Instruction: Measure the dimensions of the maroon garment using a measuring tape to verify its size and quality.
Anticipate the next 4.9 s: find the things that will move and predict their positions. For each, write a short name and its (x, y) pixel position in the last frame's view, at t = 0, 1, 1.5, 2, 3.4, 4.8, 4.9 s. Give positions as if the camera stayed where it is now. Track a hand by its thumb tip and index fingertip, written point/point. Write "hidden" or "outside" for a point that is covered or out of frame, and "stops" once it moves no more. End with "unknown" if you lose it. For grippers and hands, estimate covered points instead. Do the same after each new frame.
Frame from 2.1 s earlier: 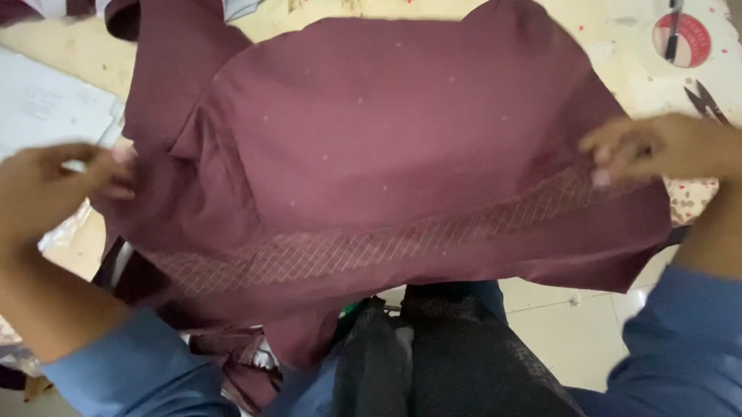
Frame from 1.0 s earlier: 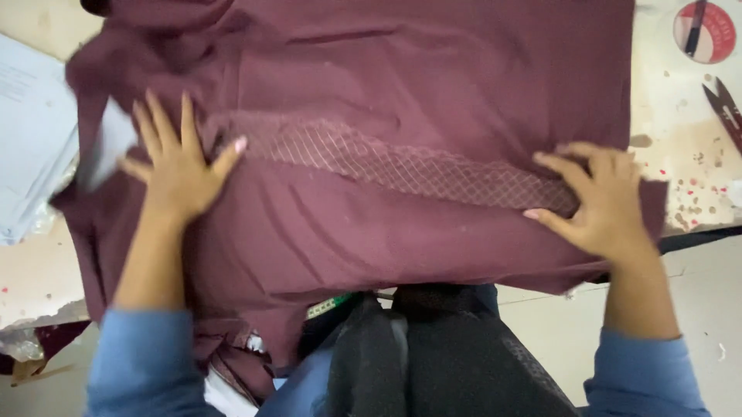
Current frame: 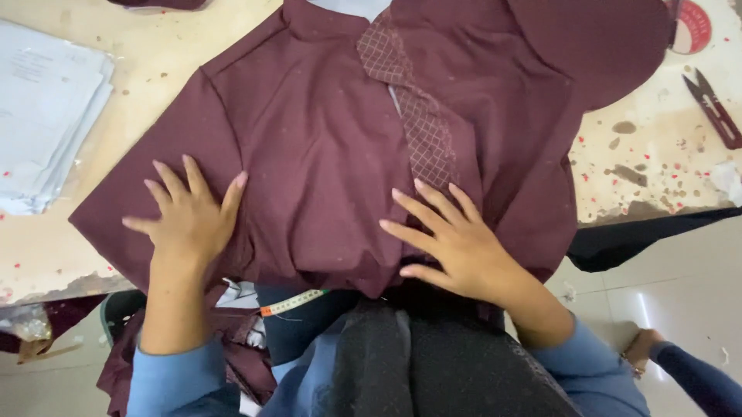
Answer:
maroon short-sleeved shirt: (388, 156) (373, 174) (367, 172) (377, 165) (391, 168) (369, 152) (372, 152)
left hand: (244, 169)/(191, 148) (242, 284)/(241, 287) (233, 294)/(235, 280) (235, 290)/(240, 279) (413, 265)/(401, 241) (399, 42)/(386, 42) (402, 40)/(396, 27)
right hand: (404, 274)/(382, 228) (386, 262)/(363, 216) (397, 269)/(365, 222) (410, 264)/(386, 219) (589, 265)/(591, 261) (459, 18)/(460, 14) (460, 18)/(460, 15)

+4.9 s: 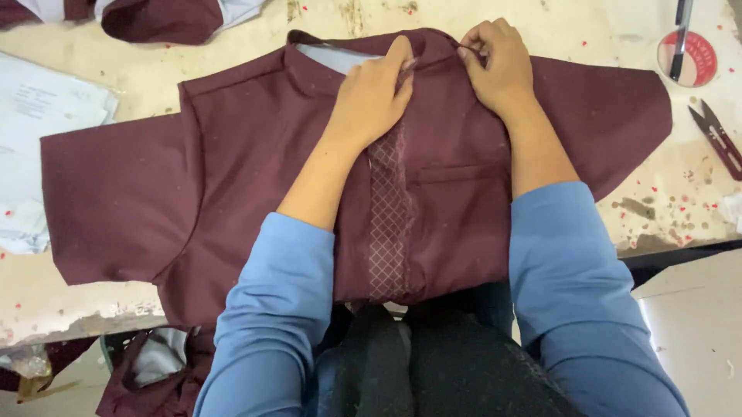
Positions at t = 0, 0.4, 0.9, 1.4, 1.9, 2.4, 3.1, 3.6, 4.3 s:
left hand: (408, 79)/(402, 68) (413, 66)/(398, 57) (443, 78)/(414, 73) (403, 63)/(412, 44) (354, 63)/(356, 9) (340, 72)/(343, 71) (364, 116)/(354, 75) (375, 131)/(356, 82) (378, 139)/(352, 68)
right hand: (464, 52)/(464, 50) (465, 53)/(465, 51) (465, 54)/(464, 50) (467, 54)/(465, 52) (468, 55)/(465, 52) (464, 56)/(463, 49) (373, 124)/(373, 85) (394, 273)/(365, 257) (365, 103)/(348, 64)

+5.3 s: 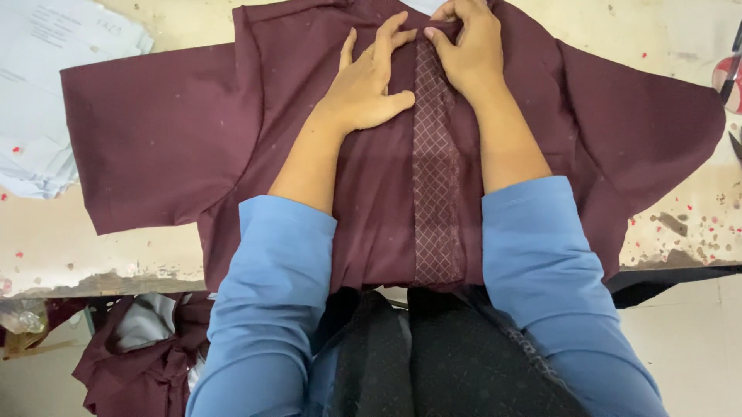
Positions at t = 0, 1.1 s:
left hand: (408, 100)/(407, 18) (413, 85)/(422, 47)
right hand: (430, 29)/(436, 25) (442, 56)/(427, 35)

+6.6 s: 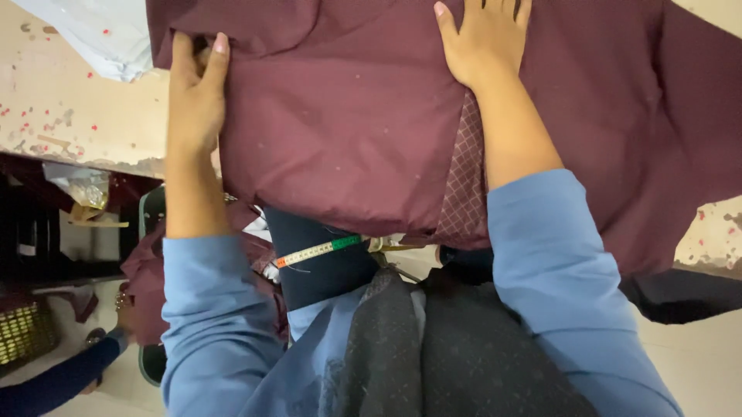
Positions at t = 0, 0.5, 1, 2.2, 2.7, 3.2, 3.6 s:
maroon short-sleeved shirt: (452, 116) (452, 117) (451, 117) (475, 99) (472, 102) (469, 98) (476, 106)
left hand: (219, 43)/(214, 46) (185, 119)/(189, 164) (230, 203)/(228, 213) outside outside outside outside

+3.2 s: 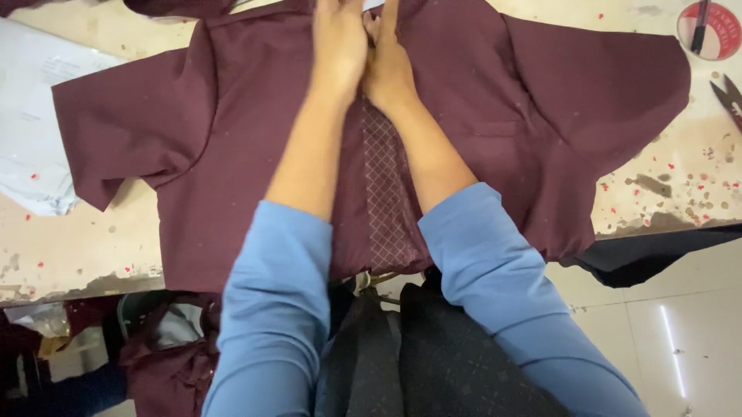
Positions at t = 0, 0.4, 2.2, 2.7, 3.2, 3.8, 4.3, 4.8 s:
maroon short-sleeved shirt: (377, 139) (385, 143) (383, 151) (378, 157) (383, 156) (384, 152) (395, 152) (394, 171)
left hand: (361, 4)/outside (384, 36)/(381, 5) (400, 45)/(392, 12) (388, 48)/(386, 56) (380, 50)/(383, 57) (390, 47)/(384, 50) unknown
right hand: (361, 49)/outside (383, 32)/outside unknown

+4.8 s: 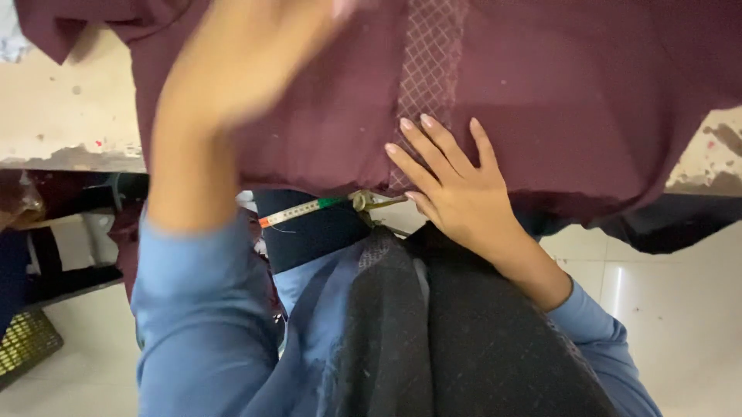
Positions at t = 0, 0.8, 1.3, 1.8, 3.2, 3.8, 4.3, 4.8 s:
maroon short-sleeved shirt: (423, 75) (419, 44) stops
multicolored measuring tape: (315, 206) (295, 285) (404, 220) (417, 230) (72, 83) (295, 309) (345, 309) (325, 287)
left hand: (336, 1)/(337, 8) (312, 293)/(305, 284) (167, 235)/(179, 239) (238, 239)/(251, 239) (42, 17)/(81, 45) (39, 317)/outside outside outside
right hand: (412, 189)/(390, 147) (327, 288)/(320, 265) outside/(736, 174) unknown

